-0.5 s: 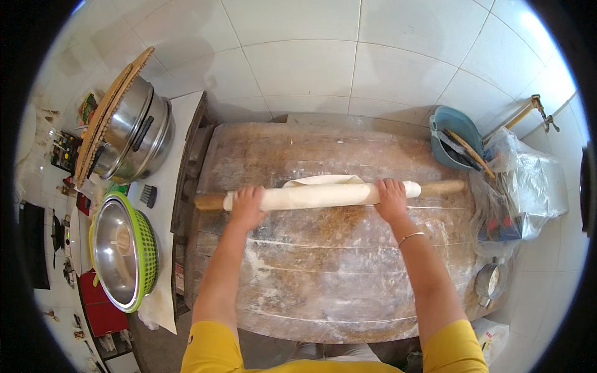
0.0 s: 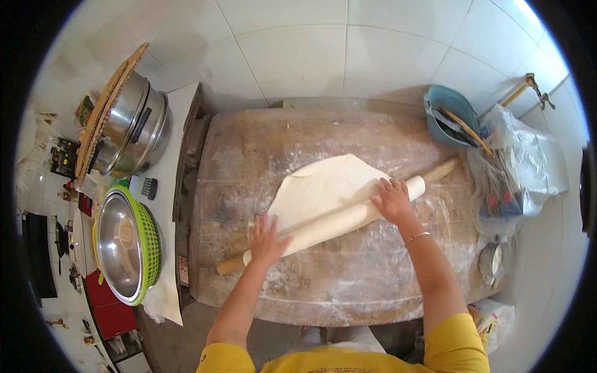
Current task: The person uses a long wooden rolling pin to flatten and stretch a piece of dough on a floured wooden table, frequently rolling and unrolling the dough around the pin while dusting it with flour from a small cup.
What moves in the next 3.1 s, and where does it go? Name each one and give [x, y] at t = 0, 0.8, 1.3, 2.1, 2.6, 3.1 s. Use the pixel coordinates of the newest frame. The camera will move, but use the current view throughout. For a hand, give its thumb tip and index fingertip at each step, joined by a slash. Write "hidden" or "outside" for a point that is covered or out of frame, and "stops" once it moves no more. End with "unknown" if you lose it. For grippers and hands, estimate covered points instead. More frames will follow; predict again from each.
long wooden rolling pin: [340, 221] [368, 285] [353, 291] [319, 272] [313, 276] [317, 278]
sheet of dough: [331, 202] [346, 242] stops
left hand: [291, 242]/[276, 221] [303, 325]/[304, 309] [255, 313]/[250, 300] [286, 216]/[286, 206] [316, 182]/[310, 160] [327, 177]/[324, 160]
right hand: [374, 200]/[382, 184] [410, 268]/[410, 248] [402, 291]/[407, 275] [351, 298]/[361, 285] [374, 305]/[385, 297] [391, 311]/[403, 304]

